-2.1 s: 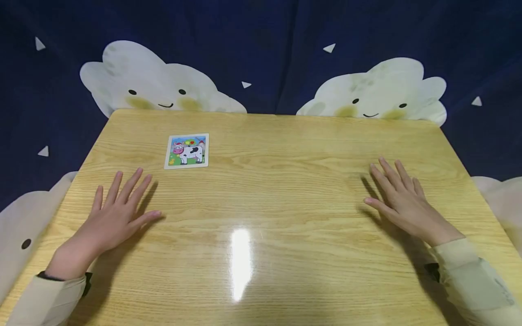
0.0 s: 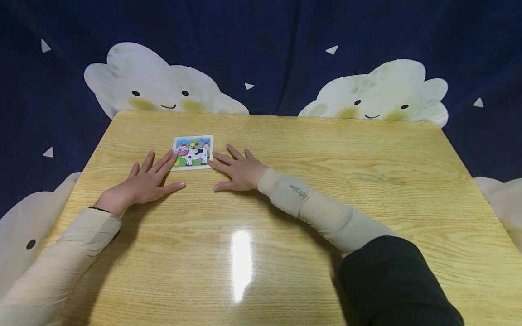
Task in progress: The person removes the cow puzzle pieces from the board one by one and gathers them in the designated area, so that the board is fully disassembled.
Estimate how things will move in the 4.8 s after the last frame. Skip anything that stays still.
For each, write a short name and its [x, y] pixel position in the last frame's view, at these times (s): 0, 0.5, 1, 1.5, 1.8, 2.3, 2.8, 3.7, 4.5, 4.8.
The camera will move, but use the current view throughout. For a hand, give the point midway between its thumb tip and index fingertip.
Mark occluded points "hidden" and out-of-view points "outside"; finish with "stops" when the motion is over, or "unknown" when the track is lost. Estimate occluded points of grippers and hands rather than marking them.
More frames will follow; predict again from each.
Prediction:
cow puzzle board: [193, 153] [204, 159] [219, 166] [233, 173] [240, 177] [252, 183] [265, 189] hidden [280, 197] [280, 197]
blue puzzle piece with cow's forehead: [182, 144] [194, 150] [208, 156] [221, 163] [229, 166] [241, 172] [254, 178] hidden [268, 185] [268, 185]
blue puzzle piece with yellow and red spots: [193, 144] [206, 149] [220, 155] [233, 162] [240, 166] [253, 171] [266, 178] hidden [280, 184] [280, 184]
blue puzzle piece with windmill: [206, 144] [217, 149] [231, 156] [245, 163] [252, 166] [265, 172] [279, 179] hidden [293, 185] [293, 185]
puzzle piece with pink cow snout: [182, 153] [193, 158] [207, 166] [221, 172] [229, 176] [241, 182] [254, 188] hidden [267, 194] [267, 194]
white puzzle piece with cow's shoulder: [193, 153] [204, 159] [219, 166] [233, 173] [240, 177] [252, 183] [265, 190] hidden [280, 197] hidden
puzzle piece with black cow spot: [203, 153] [215, 159] [229, 166] [243, 173] [252, 177] [264, 183] [277, 190] hidden [291, 197] [291, 197]
left hand: [183, 168] [194, 176] [208, 186] unknown

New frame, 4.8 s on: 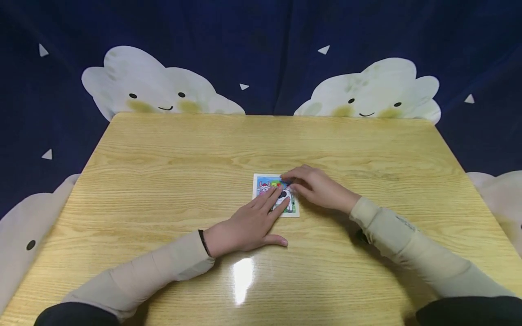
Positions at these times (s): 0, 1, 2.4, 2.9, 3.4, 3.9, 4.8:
blue puzzle piece with cow's forehead: [263, 183] [263, 182] [311, 173] [314, 174] stops
right hand: [288, 182] [260, 172] [310, 169] [314, 171] [305, 170] [275, 176] [275, 175]

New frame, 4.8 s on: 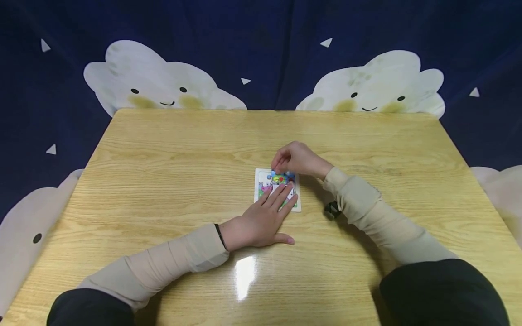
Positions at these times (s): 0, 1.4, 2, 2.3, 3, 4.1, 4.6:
blue puzzle piece with yellow and red spots: [278, 177] [320, 169] [339, 168] [339, 170] hidden [342, 171] [342, 171]
right hand: [277, 170] [316, 168] [340, 167] [340, 168] [329, 171] [291, 172] [289, 171]

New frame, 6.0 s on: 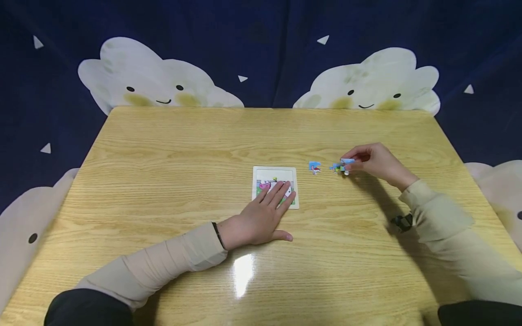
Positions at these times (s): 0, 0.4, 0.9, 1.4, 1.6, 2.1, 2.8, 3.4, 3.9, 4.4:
blue puzzle piece with windmill: [347, 165] [363, 168] stops
puzzle piece with pink cow snout: [263, 187] [263, 187] [263, 187] [263, 187] [263, 187] [263, 187] [264, 186] [265, 185] [265, 184] [290, 173]
right hand: [346, 163] [362, 166] [363, 165] [354, 163] [337, 164] [279, 171] [265, 178] [267, 179] [268, 179] [293, 168]

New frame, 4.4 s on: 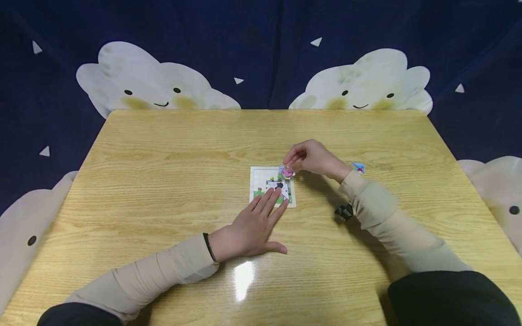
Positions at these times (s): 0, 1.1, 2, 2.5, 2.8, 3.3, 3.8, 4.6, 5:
puzzle piece with pink cow snout: [286, 172] [313, 184] stops
white puzzle piece with cow's shoulder: [272, 185] [272, 185] [272, 185] [272, 185] [272, 185] [273, 185] [273, 184] [293, 180] [321, 183]
right hand: [289, 167] [316, 180] [290, 174] [273, 177] [274, 176] [274, 175] [274, 175] [297, 170] [324, 173]

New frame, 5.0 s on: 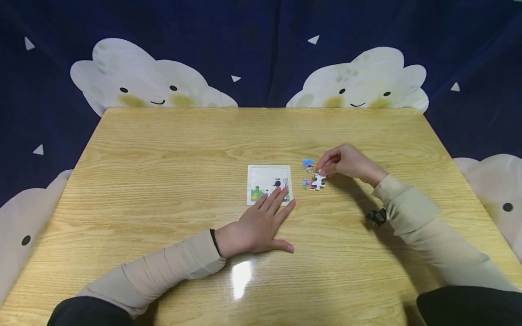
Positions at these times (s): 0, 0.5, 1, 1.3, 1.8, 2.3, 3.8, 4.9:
white puzzle piece with cow's shoulder: [318, 181] [332, 184] stops
puzzle piece with black cow spot: [281, 184] [281, 184] [281, 184] [281, 184] [281, 184] [281, 184] [281, 184] [342, 182]
right hand: [321, 171] [333, 175] [334, 177] [330, 176] [298, 173] [287, 176] [286, 180] [345, 178]

